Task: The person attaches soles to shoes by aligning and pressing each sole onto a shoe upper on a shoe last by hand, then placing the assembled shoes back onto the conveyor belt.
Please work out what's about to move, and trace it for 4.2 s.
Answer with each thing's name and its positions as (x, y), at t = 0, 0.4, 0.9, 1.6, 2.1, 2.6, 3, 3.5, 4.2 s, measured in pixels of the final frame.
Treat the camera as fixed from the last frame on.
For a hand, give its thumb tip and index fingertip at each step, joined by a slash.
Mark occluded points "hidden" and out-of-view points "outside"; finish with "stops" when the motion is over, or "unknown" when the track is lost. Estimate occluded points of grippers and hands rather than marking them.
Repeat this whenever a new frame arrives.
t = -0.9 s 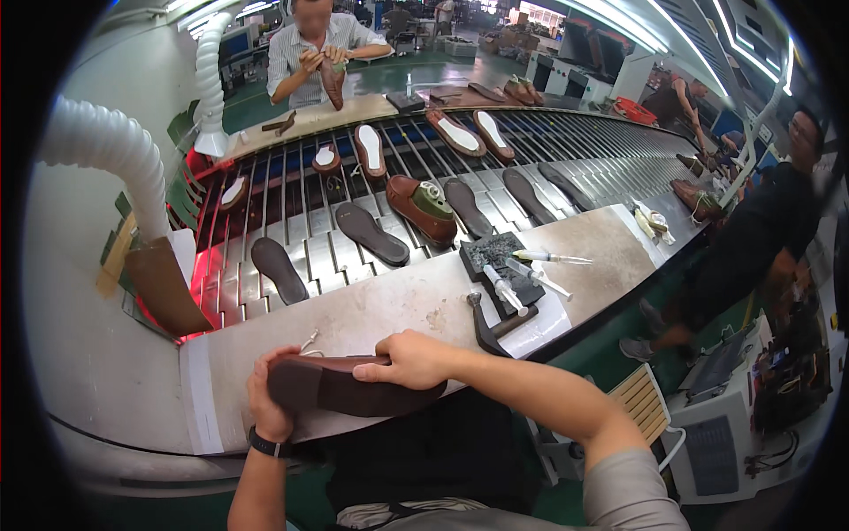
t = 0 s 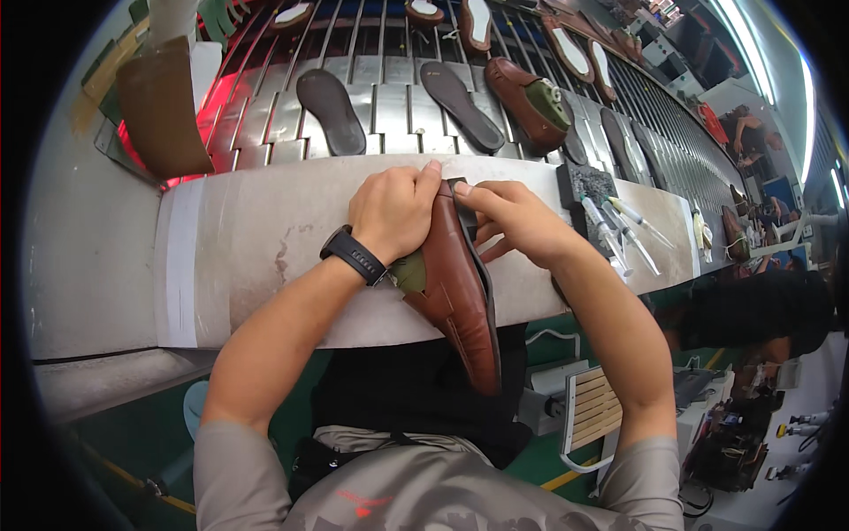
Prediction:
brown leather shoe with dark sole on green last: (454, 281) (456, 284) (454, 299) (448, 354) (437, 386) (442, 381) stops
short white knotted cord: hidden hidden hidden (381, 224) (380, 259) (382, 258) (389, 270) (397, 272) (400, 270)
left hand: (433, 164)/(419, 196) (433, 169)/(421, 202) (441, 181)/(428, 213) (466, 249)/(451, 263) (474, 297)/(449, 306) (472, 282)/(442, 296) (475, 293)/(438, 309) stops
right hand: (456, 186)/(459, 214) (451, 202)/(459, 221) (461, 182)/(466, 228) (485, 223)/(463, 258) (460, 293)/(457, 273) (478, 278)/(461, 272) (478, 382)/(441, 351) (474, 394)/(415, 369) (462, 449)/(420, 373)

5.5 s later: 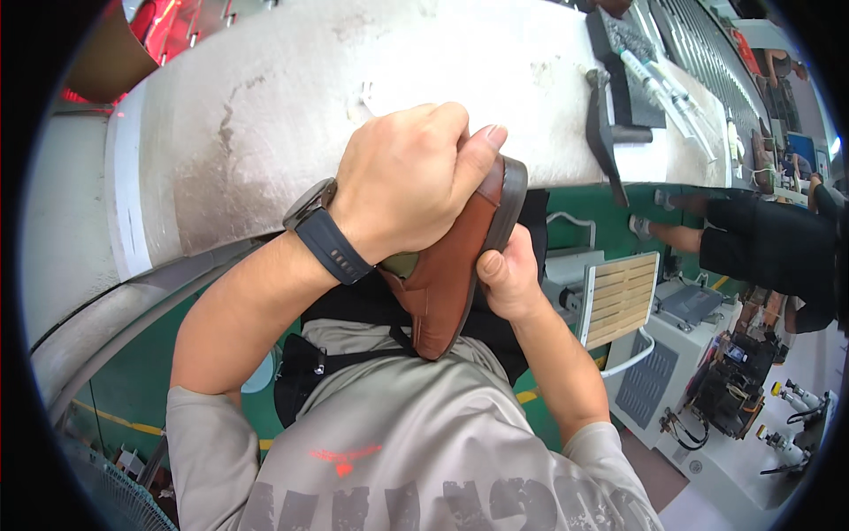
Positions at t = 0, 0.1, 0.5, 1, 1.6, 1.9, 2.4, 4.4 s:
brown leather shoe with dark sole on green last: (451, 259) (450, 256) (415, 252) (422, 249) (503, 355) (508, 361) (446, 201) outside
short white knotted cord: (366, 98) (368, 91) (359, 109) (358, 119) (421, 261) (447, 300) (417, 138) (363, 122)
left hand: (491, 131)/(444, 154) (492, 121)/(439, 142) (421, 258)/(420, 170) (432, 278)/(429, 173) (487, 389)/(522, 320) (459, 396)/(502, 339) (453, 323)/(494, 297) (354, 129)/(359, 107)
right hand: (493, 268)/(446, 195) (484, 266)/(438, 198) (470, 246)/(487, 265) (469, 254)/(476, 271) (529, 325)/(512, 308) (574, 321)/(500, 314) (534, 287)/(508, 217) outside

